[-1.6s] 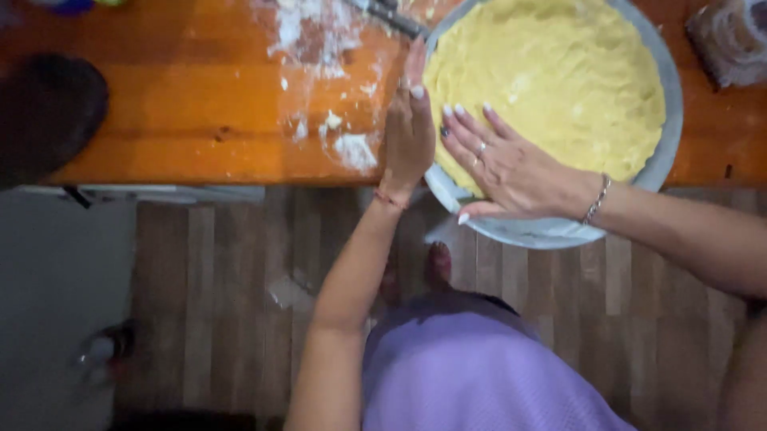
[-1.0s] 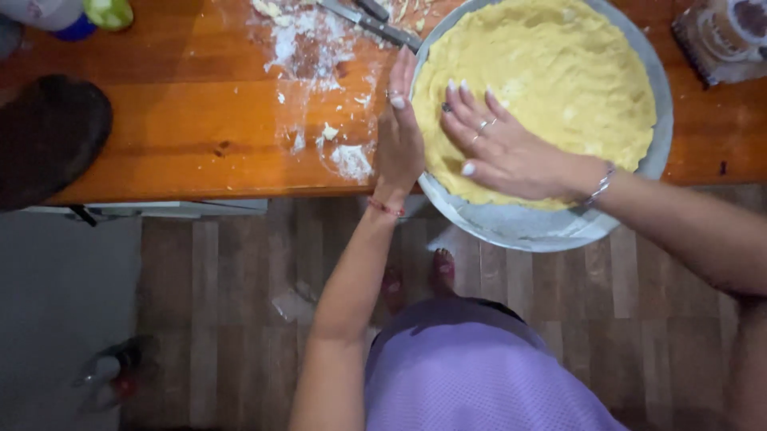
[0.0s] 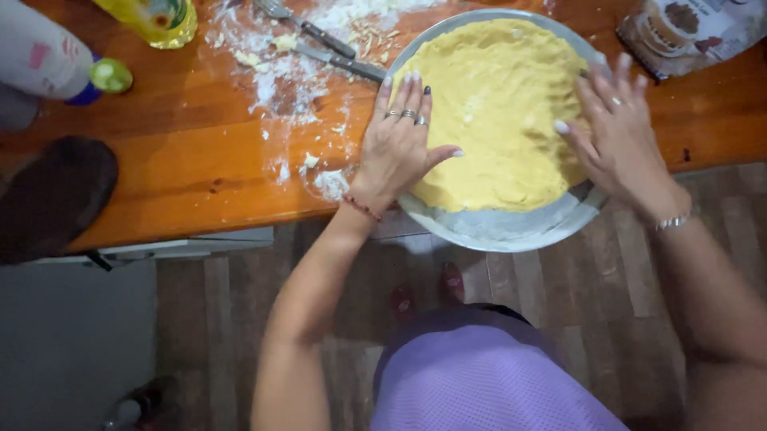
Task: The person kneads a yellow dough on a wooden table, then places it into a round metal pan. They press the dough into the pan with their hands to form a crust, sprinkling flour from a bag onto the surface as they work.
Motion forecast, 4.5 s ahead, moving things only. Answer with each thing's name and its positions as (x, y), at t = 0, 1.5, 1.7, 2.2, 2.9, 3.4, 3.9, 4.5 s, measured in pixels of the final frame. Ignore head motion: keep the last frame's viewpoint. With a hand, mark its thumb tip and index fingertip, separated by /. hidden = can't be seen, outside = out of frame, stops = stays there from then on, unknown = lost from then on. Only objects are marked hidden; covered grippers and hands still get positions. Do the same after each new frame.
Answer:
yellow dough crust: (494, 114) (510, 113) (510, 113) (506, 103) (506, 110) (505, 112) (523, 99) (527, 103)
left hand: (461, 151)/(425, 91) (462, 41)/outside (466, 38)/outside (528, 95)/(522, 53) (562, 92)/(546, 52) (548, 138)/(562, 80) (574, 167)/(571, 98) (570, 159)/(584, 114)
right hand: (562, 125)/(576, 77) (631, 127)/(646, 90) (629, 126)/(645, 90) (621, 131)/(646, 88) (617, 133)/(643, 92) (630, 130)/(650, 91) (630, 133)/(654, 89) (632, 123)/(660, 85)

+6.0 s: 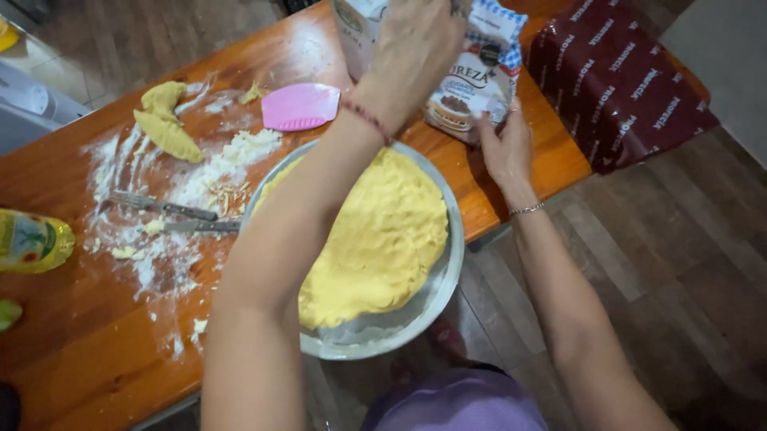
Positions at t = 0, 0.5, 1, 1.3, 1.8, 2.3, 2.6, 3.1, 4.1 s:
Pureza flour bag: (476, 74) (477, 75) (477, 73) (491, 81) (509, 107) (517, 86) (524, 94) (543, 85) (520, 91)
left hand: (449, 33)/(455, 18) (438, 59)/(421, 50) (428, 62)/(418, 62) (426, 68)/(413, 62) (407, 104)/(411, 105) (411, 110)/(417, 114) (412, 110)/(421, 106) (450, 127)/(447, 105) (458, 124)/(443, 128)
right hand: (481, 111)/(493, 94) (520, 82)/(512, 89) (518, 78)/(520, 75) (552, 79)/(548, 84) (561, 70)/(570, 83) (558, 47)/(570, 60) (567, 41)/(582, 36) (609, 60)/(614, 84) (554, 95)/(552, 93)

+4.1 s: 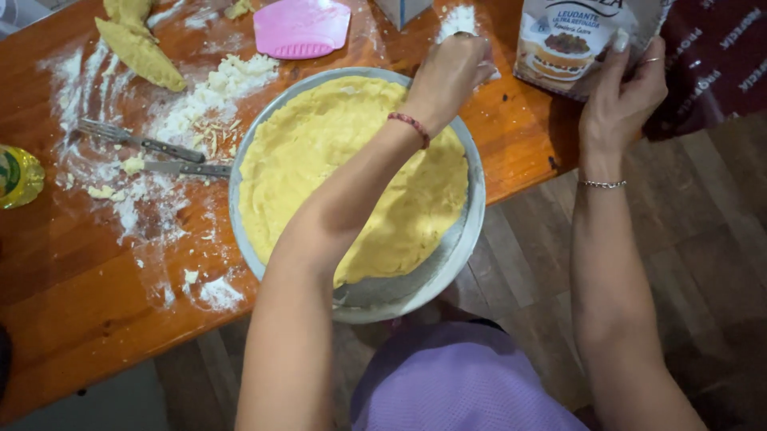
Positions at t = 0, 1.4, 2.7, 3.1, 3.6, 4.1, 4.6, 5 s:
round metal pan: (357, 195) (357, 188) (359, 176) (361, 175) (360, 183) (358, 180) stops
Pureza flour bag: (587, 30) (565, 104) stops
left hand: (493, 69)/(474, 72) (415, 274)/(440, 220) (409, 220)/(423, 163) (423, 222)/(432, 167) (431, 234)/(452, 192) (440, 277)/(457, 203) (413, 242)/(420, 159) (420, 189)/(423, 146)
right hand: (629, 39)/(623, 37) (476, 199)/(488, 164) (475, 143)/(470, 117) stops

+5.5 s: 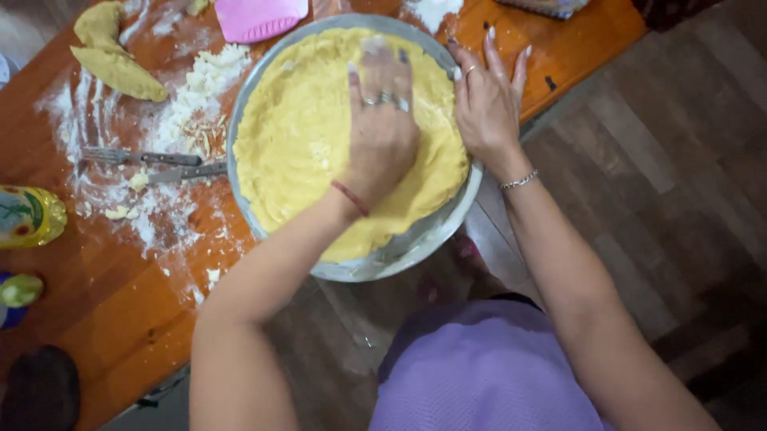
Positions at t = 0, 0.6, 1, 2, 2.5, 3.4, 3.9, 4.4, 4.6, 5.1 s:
round metal pan: (355, 147) (353, 143) (354, 142) (342, 142) (343, 145) (329, 156) (321, 156) (302, 181) (295, 182) (297, 191)
yellow dough crust: (350, 141) (350, 137) (352, 136) (338, 135) (338, 141) (324, 154) (310, 160) (318, 165) (314, 162) (316, 171)
left hand: (403, 107)/(412, 56) (421, 101)/(430, 47) (442, 114)/(457, 63) (375, 247)/(369, 218) (405, 255)/(391, 218) (379, 270)/(327, 220) (391, 265)/(306, 230) (338, 279)/(256, 235) (249, 255)/(238, 222) (236, 273)/(228, 224)
right hand: (460, 69)/(448, 46) (459, 69)/(446, 44) (458, 73)/(448, 44) (429, 245)/(428, 180) (428, 240)/(412, 206) (419, 289)/(371, 231) (418, 263)/(363, 219) (382, 247)/(333, 209) (393, 271)/(334, 221) (402, 279)/(341, 239)

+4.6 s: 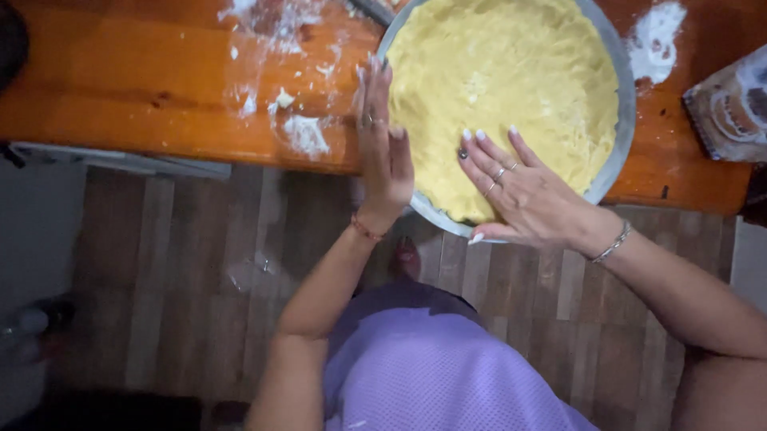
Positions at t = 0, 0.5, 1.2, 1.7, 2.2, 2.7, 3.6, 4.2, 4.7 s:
round metal pan: (503, 105) (491, 114) (491, 119) (496, 113) (503, 107) (509, 111) (516, 109) (526, 109) (529, 113)
yellow dough crust: (501, 102) (490, 110) (487, 116) (493, 109) (502, 106) (504, 110) (517, 107) (528, 108) (526, 110)
left hand: (398, 128)/(398, 90) (364, 132)/(377, 82) (342, 140)/(368, 84) (355, 135)/(376, 85) (377, 125)/(392, 82) (459, 235)/(466, 199) (469, 265)/(510, 190) (496, 260)/(543, 206) (530, 259)/(566, 202)
right hand: (474, 242)/(458, 162) (470, 253)/(444, 181) (448, 240)/(407, 177) (447, 268)/(416, 193) (470, 239)/(447, 211) (485, 247)/(480, 220) (504, 248)/(564, 206) (501, 250)/(597, 195) (501, 250)/(624, 199)

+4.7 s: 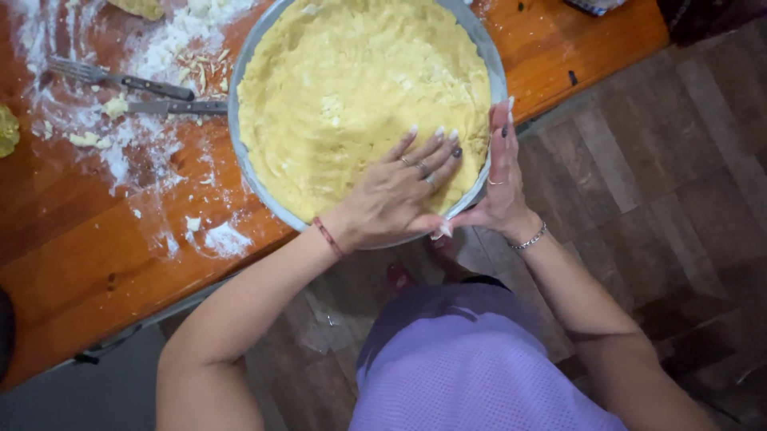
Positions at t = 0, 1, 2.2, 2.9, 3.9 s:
round metal pan: (368, 108) (369, 113) (367, 118) (375, 114) (407, 100)
yellow dough crust: (364, 108) (368, 113) (363, 119) (373, 113) (410, 98)
left hand: (451, 233)/(463, 157) (496, 154)/(481, 89) (476, 78)/(441, 28) (420, 61)/(394, 5) (253, 76)/(266, 40)
right hand: (435, 232)/(498, 130) (501, 125)/(509, 85) (491, 146)/(507, 99) (499, 131)/(510, 81) (357, 85)/(364, 30)

